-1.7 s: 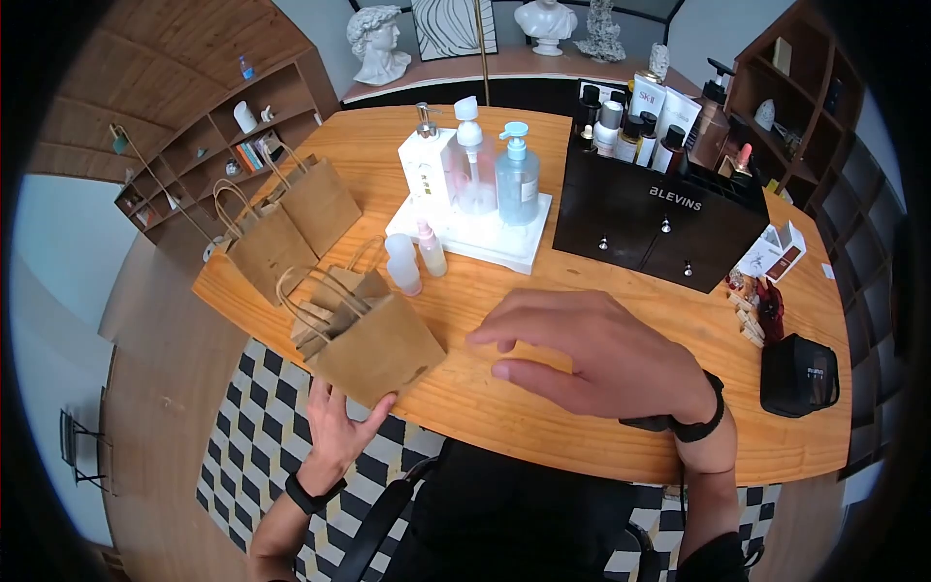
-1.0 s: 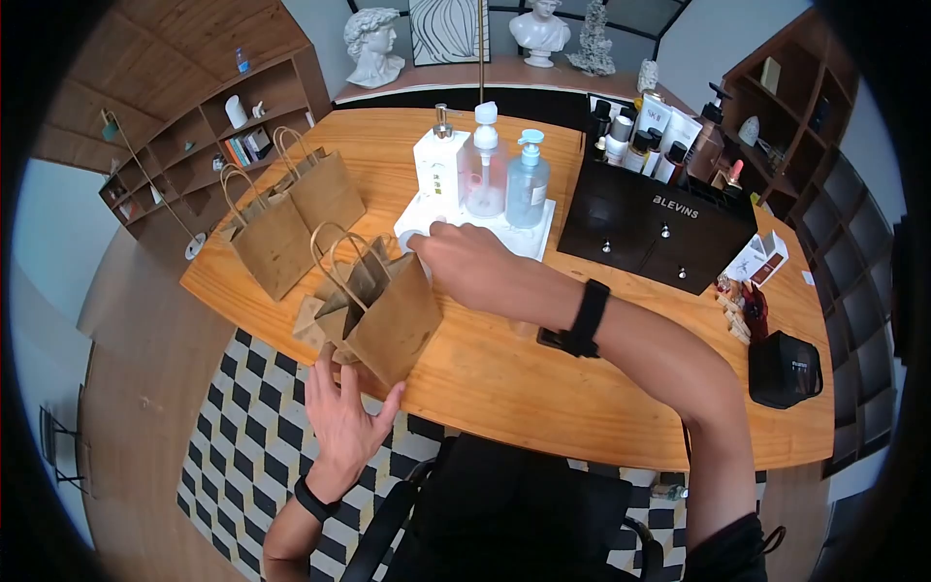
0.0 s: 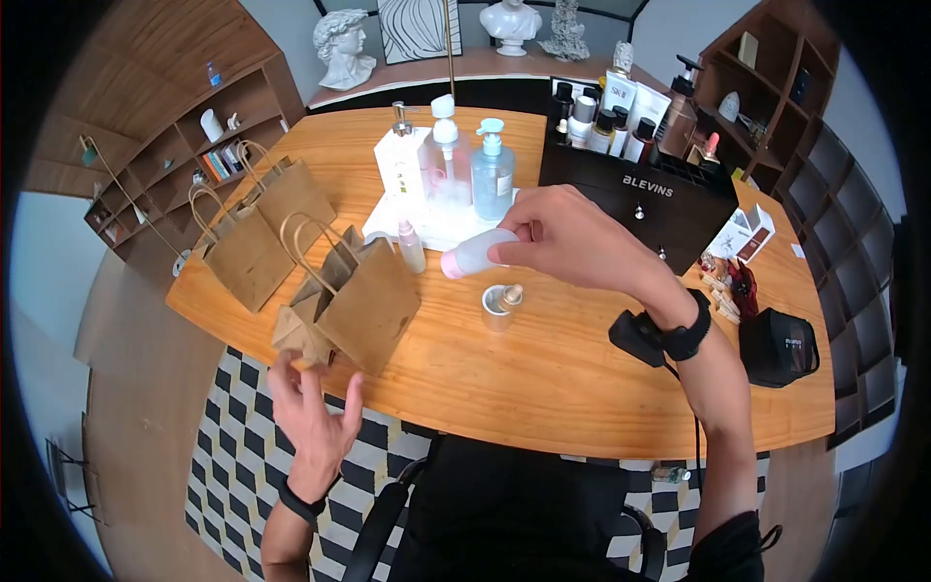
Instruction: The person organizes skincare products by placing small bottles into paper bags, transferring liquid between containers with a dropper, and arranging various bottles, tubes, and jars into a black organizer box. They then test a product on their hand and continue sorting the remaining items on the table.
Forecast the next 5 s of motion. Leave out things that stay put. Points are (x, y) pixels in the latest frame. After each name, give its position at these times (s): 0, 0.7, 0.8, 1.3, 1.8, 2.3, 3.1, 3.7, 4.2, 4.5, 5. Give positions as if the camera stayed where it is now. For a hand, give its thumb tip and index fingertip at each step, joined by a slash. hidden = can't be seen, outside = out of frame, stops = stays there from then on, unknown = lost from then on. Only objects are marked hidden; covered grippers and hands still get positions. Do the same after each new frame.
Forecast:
frosted squeeze bottle: (484, 250) (478, 354) (475, 359) (524, 358) (489, 393) (475, 394) (473, 383) (474, 373) (462, 365) (463, 362) (462, 343)
pink bottle cap: (452, 263) (475, 327) (486, 339) (541, 326) (510, 376) (497, 380) (492, 377) (509, 352) (541, 323) stops
left hand: (351, 372)/(322, 371) (483, 373)/(474, 350) (483, 375)/(472, 352) (502, 405)/(497, 339) (500, 409)/(480, 386) (490, 405)/(474, 387) (485, 395)/(471, 373) (482, 390)/(467, 368) (469, 380)/(456, 358) (472, 377)/(458, 356) (466, 362)/(452, 338)
right hand: (500, 257)/(516, 249) (502, 381)/(496, 366) (518, 343)/(510, 332) (519, 329)/(528, 324) (483, 380)/(494, 363) (479, 389)/(486, 363) (491, 400)/(483, 365) (507, 373)/(496, 331) (541, 318)/(542, 294) (511, 301)/(511, 290) (513, 281)/(516, 278)

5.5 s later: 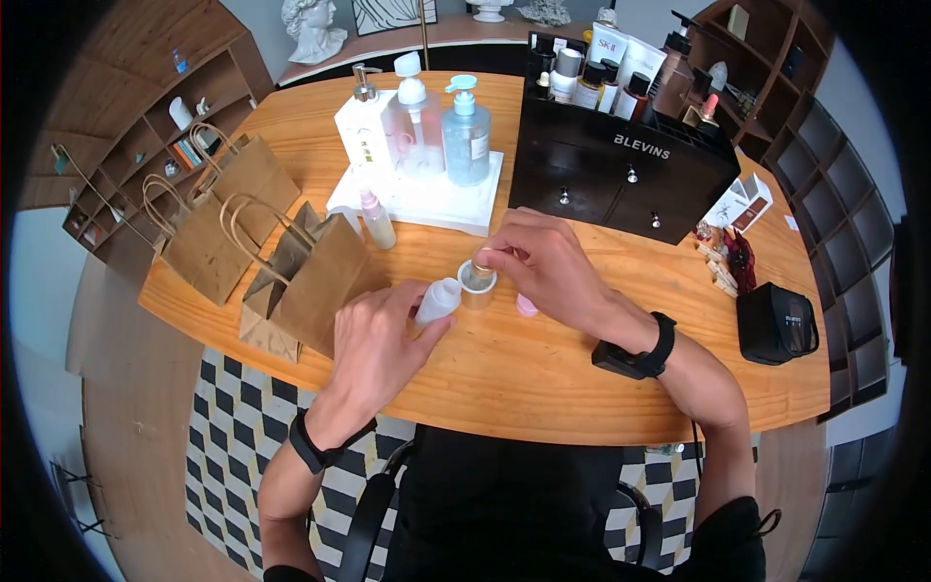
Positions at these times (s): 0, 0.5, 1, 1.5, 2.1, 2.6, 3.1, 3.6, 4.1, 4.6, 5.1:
frosted squeeze bottle: (438, 301) (440, 296) (445, 301) (443, 300) (447, 305) (446, 305) (448, 307) (441, 306) (434, 311) (442, 330) (453, 360)
pink bottle cap: (527, 304) (527, 304) (527, 304) (527, 304) (527, 304) (527, 304) (527, 304) (527, 304) (527, 304) (532, 316) (477, 354)
gold-collared dropper: (482, 266) (483, 262) (502, 247) (506, 232) (477, 265) (483, 264) (479, 272) (492, 247) (487, 268) stops
left hand: (441, 321)/(425, 295) (444, 317)/(428, 289) (447, 323)/(433, 296) (444, 324)/(429, 297) (454, 327)/(437, 295) (455, 329)/(436, 299) (453, 330)/(437, 301) (450, 329)/(432, 300) (442, 335)/(423, 308) (446, 350)/(431, 323) (464, 375)/(451, 344)
right hand: (483, 259)/(492, 260) (487, 253)/(489, 248) (506, 238)/(505, 233) (517, 221)/(512, 213) (488, 256)/(482, 249) (492, 252)/(489, 249) (488, 264)/(487, 258) (502, 238)/(498, 231) (498, 263)/(494, 252) (534, 327)/(532, 309) (488, 367)/(467, 342)

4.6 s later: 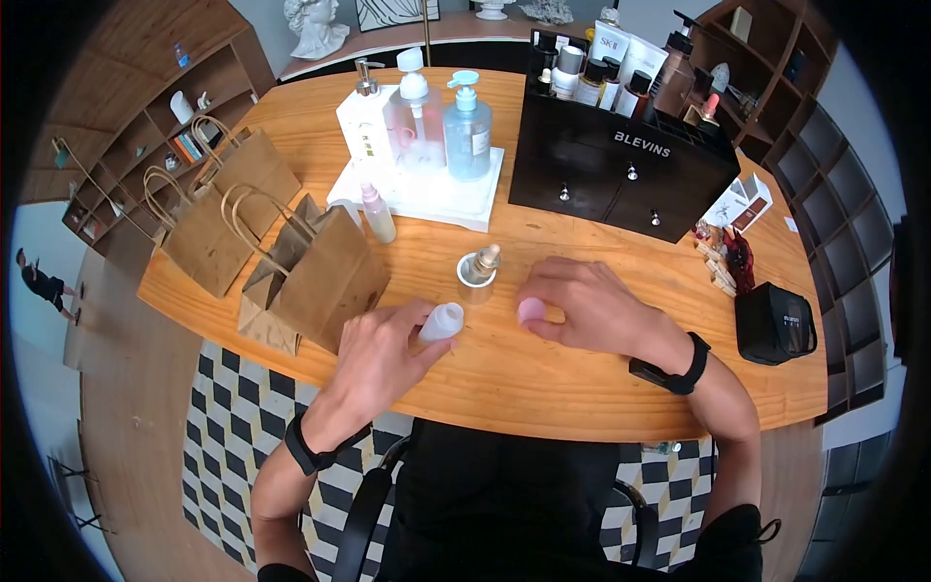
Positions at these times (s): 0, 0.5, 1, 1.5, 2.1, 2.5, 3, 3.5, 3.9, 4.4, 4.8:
brown paper bag: (323, 275) (323, 275) (323, 275) (323, 275) (323, 275) (323, 275) (323, 275) (329, 280) (335, 295) (332, 305) (335, 320)
frosted squeeze bottle: (441, 323) (451, 353) (454, 353) (458, 358) (368, 420) (253, 396) (373, 408) (358, 212) (319, 230) (339, 298) hidden
pink bottle cap: (531, 310) (476, 347) (478, 344) (484, 350) (384, 404) (253, 371) (423, 400) (391, 204) (329, 210) (324, 284) (333, 320)
left hand: (445, 343)/(430, 316) (462, 368)/(450, 337) (457, 374)/(450, 344) (461, 377)/(453, 345) (380, 439)/(357, 398) (267, 413)/(239, 379) (392, 429)/(375, 384) (314, 324)/(290, 300) (336, 366)/(316, 361) (334, 361)/(316, 356) (335, 362)/(321, 355)
right hand: (533, 321)/(531, 304) (486, 360)/(466, 335) (495, 358)/(477, 285) (501, 367)/(493, 331) (477, 426)/(456, 370) (482, 427)/(474, 391) (417, 433)/(388, 380) (401, 223)/(404, 174) (364, 224)/(347, 176) (364, 291)/(355, 270) (353, 291)/(347, 287)

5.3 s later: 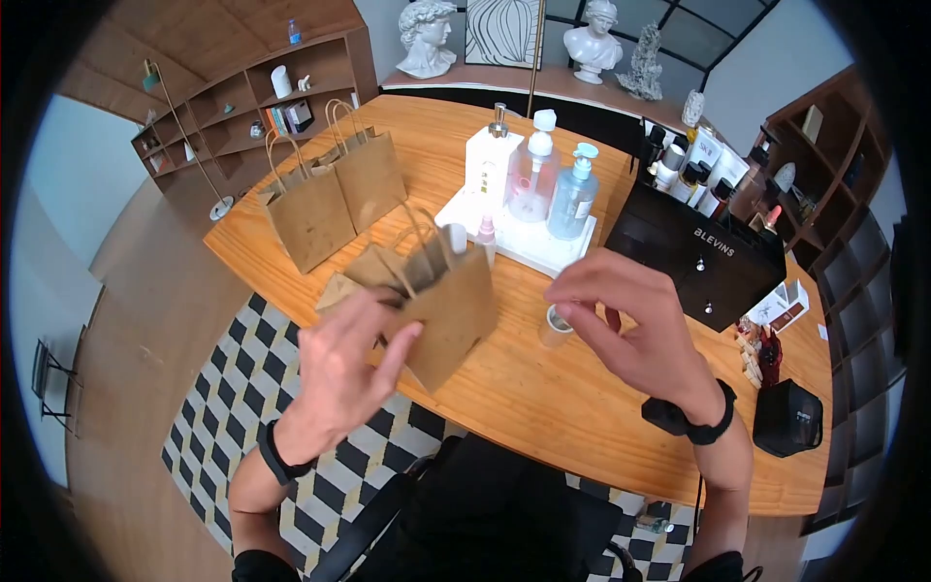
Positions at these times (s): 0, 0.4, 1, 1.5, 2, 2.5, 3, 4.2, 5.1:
brown paper bag: (444, 308) (414, 164) (414, 176) stops
brown paper bag: (356, 279) (356, 279) (356, 279) (356, 279) (393, 290) (380, 344) (447, 364) (534, 428) (539, 421)
left hand: (412, 326)/(396, 321) (399, 156)/(380, 148) (397, 167)/(388, 152) (385, 176)/(382, 147) (381, 347)/(347, 278) (349, 407)/(312, 325) (363, 428)/(324, 322) (414, 460)/(479, 373) (459, 434)/(461, 367)
right hand: (568, 309)/(554, 295) (590, 354)/(578, 342) (575, 392)/(566, 383) (565, 398)/(558, 390) (564, 400)/(562, 394) (557, 397)/(557, 393) (573, 354)/(575, 343) (560, 473)/(531, 465) (554, 481)/(545, 466)

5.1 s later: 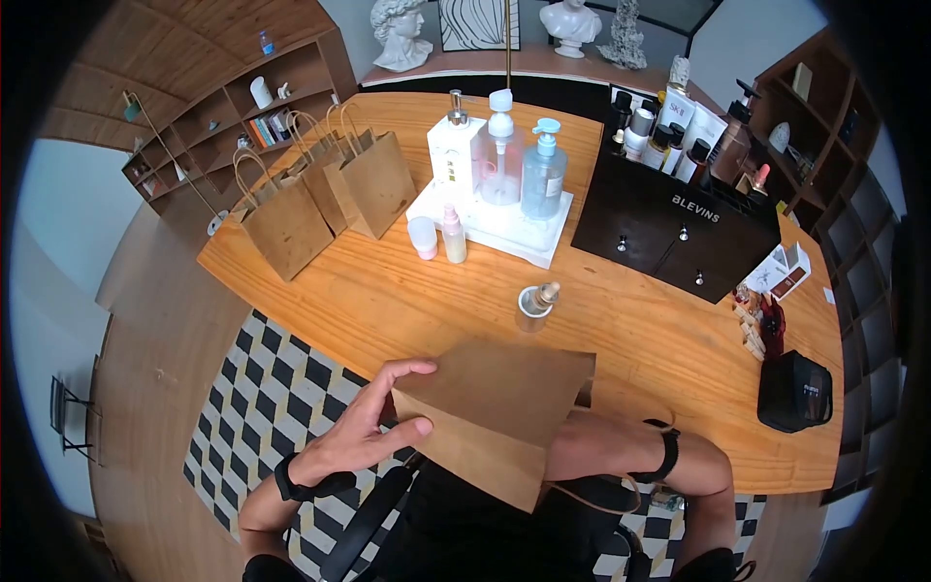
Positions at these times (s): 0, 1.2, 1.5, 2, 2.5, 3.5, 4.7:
brown paper bag: (495, 415) (490, 411) (381, 327) (364, 289) stops
small clear spray bottle: (454, 243) (454, 243) (454, 243) (454, 243) (454, 243) (456, 242) (511, 327)
pink spray pump top: (449, 217) (449, 217) (449, 217) (449, 217) (449, 217) (452, 219) (536, 306)
left hand: (429, 427)/(427, 361) (426, 427)/(406, 412) (377, 380)/(346, 342) (378, 346)/(336, 319) (413, 378)/(393, 365) (454, 261)/(432, 213) (520, 340)/(509, 263)
right hand: (528, 473)/(519, 457) (521, 451)/(492, 439) (583, 326)/(579, 309) (542, 330)/(560, 263) (533, 320)/(530, 255) (559, 271)/(556, 249) (519, 317)/(530, 297)

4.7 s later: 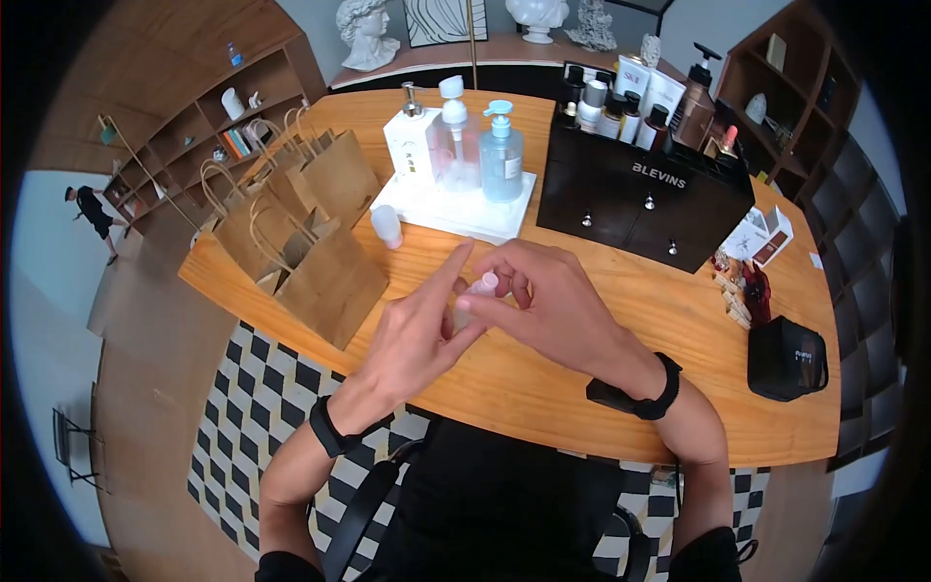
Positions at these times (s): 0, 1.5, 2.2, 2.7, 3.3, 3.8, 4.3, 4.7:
pink spray pump top: (486, 284) (466, 283) (492, 271) (488, 268) (543, 231) (565, 235) (527, 279) (523, 286)
left hand: (480, 322)/(461, 244) (478, 331)/(453, 302) (478, 329)/(457, 300) (472, 325)/(453, 297) (468, 313)/(449, 286) (463, 317)/(444, 294) stops
right hand: (469, 296)/(482, 276) (465, 302)/(463, 279) (491, 289)/(488, 265) (481, 285)/(477, 256) (534, 239)/(533, 218) (555, 242)/(557, 219) (530, 295)/(527, 271) (529, 300)/(526, 279)

